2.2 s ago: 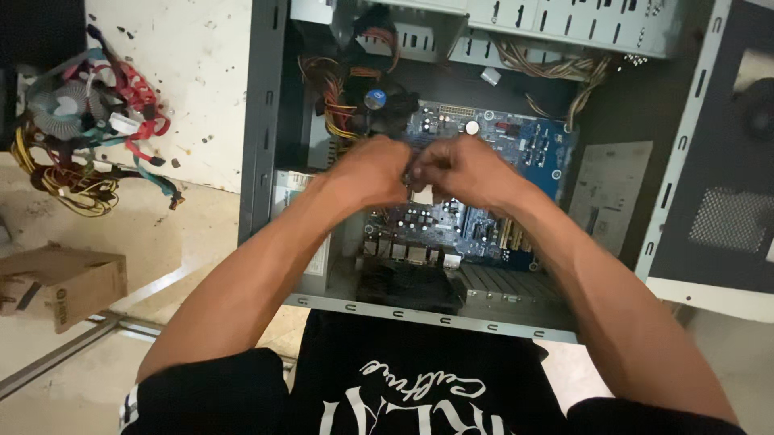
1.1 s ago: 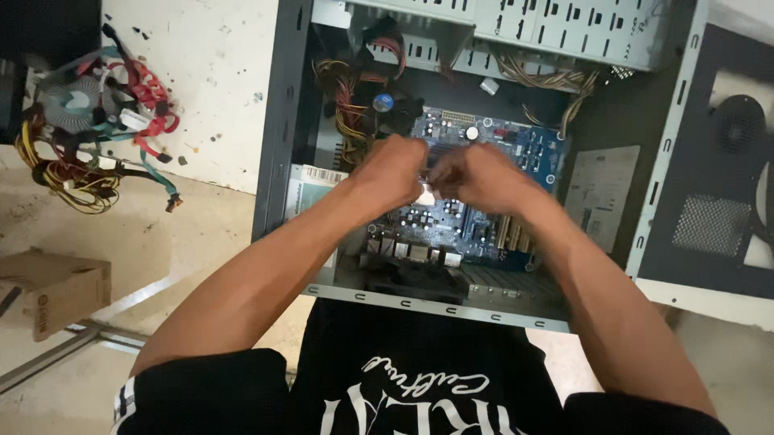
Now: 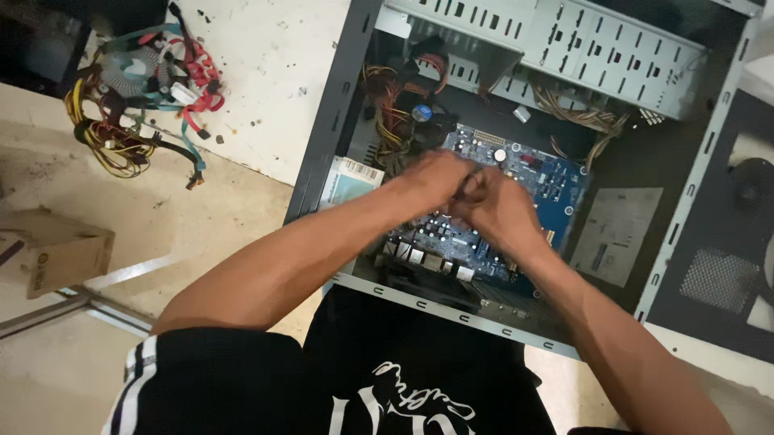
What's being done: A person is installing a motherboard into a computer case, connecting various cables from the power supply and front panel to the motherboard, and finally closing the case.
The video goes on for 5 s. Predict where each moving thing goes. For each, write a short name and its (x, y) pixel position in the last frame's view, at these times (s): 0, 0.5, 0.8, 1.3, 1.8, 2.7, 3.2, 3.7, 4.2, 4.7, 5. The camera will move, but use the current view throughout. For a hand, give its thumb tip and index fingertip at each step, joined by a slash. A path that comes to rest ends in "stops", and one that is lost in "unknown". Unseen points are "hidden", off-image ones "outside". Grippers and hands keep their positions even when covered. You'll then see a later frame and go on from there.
multicolored power supply cable bundle: (399, 106) (399, 106) (399, 106) (399, 106) (399, 106) (399, 106) (399, 106) (406, 102) (409, 103) (422, 98) (428, 93)
left hand: (460, 189)/(464, 186) (429, 180)/(434, 184) (434, 180)/(439, 184) (453, 181)/(455, 184) (474, 166)/(470, 171) (456, 175)/(457, 176) (449, 208)/(449, 200) (417, 128)/(411, 103) (411, 139)/(411, 115) (445, 111)/(435, 76) (447, 103)/(442, 92)
right hand: (441, 218)/(456, 200) (475, 210)/(474, 200) (462, 218)/(458, 201) (496, 196)/(490, 187) (513, 177)/(507, 168) (538, 176)/(533, 165) (540, 169)/(535, 160) (559, 169)/(553, 155) (559, 169)/(555, 156) (583, 178)/(583, 163) (573, 177)/(565, 168)

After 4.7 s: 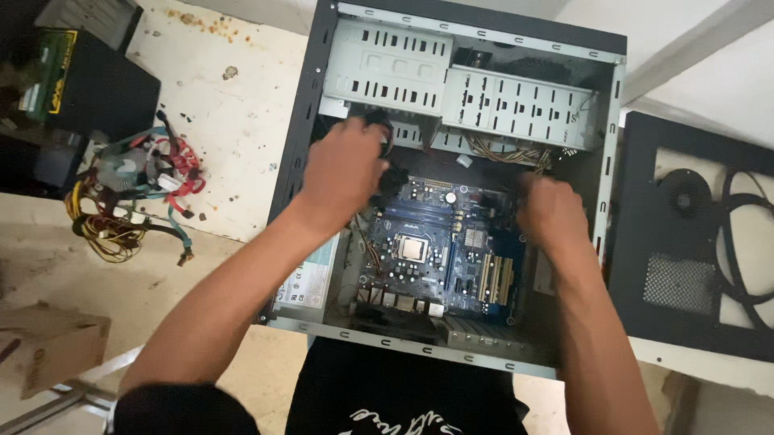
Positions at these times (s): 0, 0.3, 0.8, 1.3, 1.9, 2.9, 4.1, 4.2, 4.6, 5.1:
multicolored power supply cable bundle: (369, 157) (381, 151) (371, 156) (370, 157) (384, 178) (426, 170) (389, 157) stops
left hand: (386, 166)/(373, 139) (396, 157)/(390, 149) (396, 147)/(395, 149) (396, 140)/(393, 142) (407, 181)/(413, 174) (456, 210)/(465, 165) (450, 175)/(427, 182) (450, 174)/(434, 185) (448, 176)/(446, 186) (427, 166)/(434, 161)
right hand: (522, 205)/(520, 192) (510, 205)/(504, 199) (518, 201)/(519, 198) (495, 194)/(497, 182) (451, 192)/(459, 140) (475, 169)/(485, 153) (465, 184)/(445, 180) (458, 179)/(450, 180) (453, 187)/(449, 177) (459, 184)/(449, 178)

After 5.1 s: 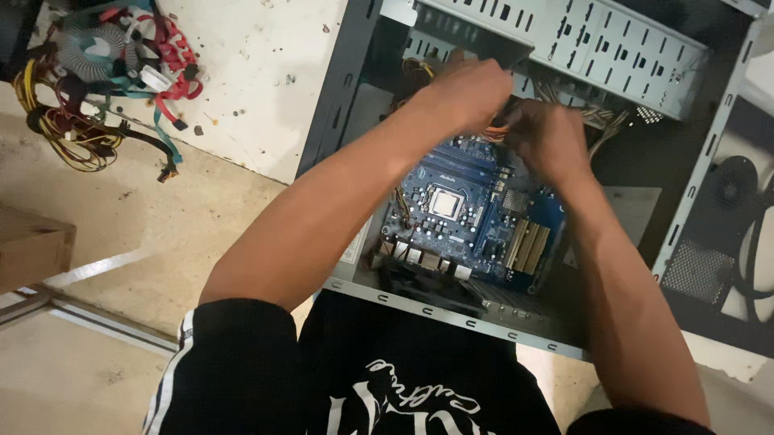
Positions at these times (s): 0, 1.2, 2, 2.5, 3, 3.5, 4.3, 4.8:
multicolored power supply cable bundle: (429, 87) (425, 96) (431, 124) (431, 121) (424, 113) stops
black coiled SATA cable: hidden hidden hidden hidden (617, 265) (707, 276) (751, 184) (633, 175)
left hand: (483, 111)/(490, 106) (496, 135)/(502, 124) (449, 89)/(447, 96) (477, 93)/(479, 75) (457, 97)/(454, 77) (455, 99)/(467, 75) (725, 201)/(746, 189) (617, 178)/(628, 171)
right hand: (515, 140)/(506, 131) (526, 128)/(526, 133) (607, 148)/(595, 134) outside (616, 285)/(628, 270) (723, 299)/(739, 296) outside/(773, 192) (705, 175)/(700, 153)

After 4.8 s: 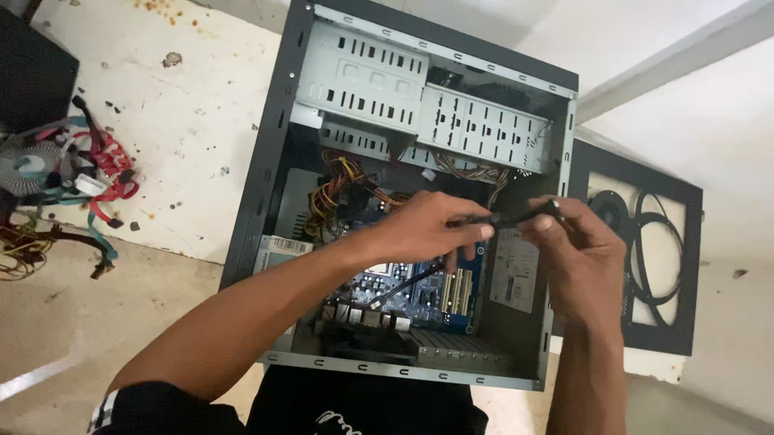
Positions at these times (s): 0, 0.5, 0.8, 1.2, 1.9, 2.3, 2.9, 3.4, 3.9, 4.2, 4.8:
black coiled SATA cable: (498, 222) (494, 228) (501, 228) (496, 232) (494, 203) (498, 211) (466, 200) (456, 188) (454, 184) (452, 188) (452, 192)
left hand: (483, 227)/(495, 219) (475, 230)/(483, 223) (466, 240)/(470, 241) (471, 238)/(470, 254) (473, 251)/(475, 185) (472, 250)/(461, 239) (440, 183)/(453, 162) (456, 181)/(447, 157) (448, 188)/(445, 170) (442, 198)/(449, 194) (433, 214)/(436, 214)
right hand: (543, 217)/(540, 200) (523, 222)/(531, 212) (568, 195)/(593, 176) (545, 186)/(555, 168) (547, 179)/(561, 159) (558, 161)/(567, 156) (474, 258)/(483, 230) (469, 211)/(458, 202) (450, 208)/(446, 203) (450, 204)/(446, 199) (440, 211)/(444, 197)

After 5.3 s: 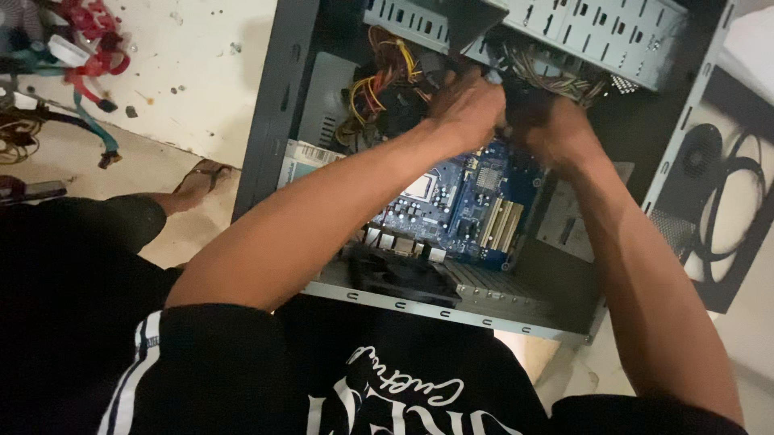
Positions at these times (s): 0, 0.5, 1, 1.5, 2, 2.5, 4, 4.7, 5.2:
black coiled SATA cable: (518, 109) (516, 102) (537, 83) (577, 150) (513, 166) (557, 42) (559, 69) stops
left hand: (484, 123)/(491, 115) (487, 119)/(493, 127) (487, 96)/(487, 117) (528, 160)/(501, 156) (532, 234)/(500, 261) (555, 148)/(538, 150) (581, 89)/(576, 67) (570, 93)/(556, 49) (574, 96)/(550, 78)
right hand: (521, 134)/(510, 124) (514, 123)/(509, 119) (543, 111)/(546, 96) (650, 98)/(650, 65) (520, 111)/(522, 123) (519, 183)/(525, 164) (509, 126)/(520, 121) (510, 120)/(516, 104) (513, 120)/(511, 95)

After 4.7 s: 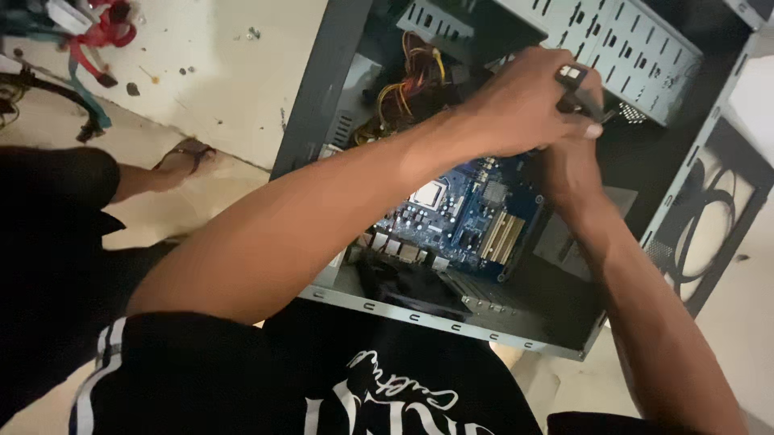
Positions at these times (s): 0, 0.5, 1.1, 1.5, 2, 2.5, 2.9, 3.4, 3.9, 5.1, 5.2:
black coiled SATA cable: (580, 103) (584, 102) (579, 100) (587, 94) (608, 98) (605, 88) (602, 86) (554, 91) (540, 128) (510, 105) (514, 108)
left hand: (597, 126)/(587, 81) (603, 130)/(581, 109) (590, 127)/(577, 108) (598, 120)/(582, 105) (616, 123)/(643, 98) (627, 109)/(642, 94) (624, 106)/(640, 88) (575, 102)/(583, 58) (511, 105)/(521, 84) (489, 85)/(474, 95) (496, 88)/(482, 95)
right hand: (529, 141)/(535, 125) (532, 142)/(531, 116) (522, 129)/(515, 116) (540, 145)/(546, 135) (519, 153)/(524, 152) (520, 154)/(525, 164) (522, 153)/(528, 171) (545, 151)/(550, 136) (734, 294)/(734, 286) (569, 221)/(585, 213) (573, 221)/(583, 212)

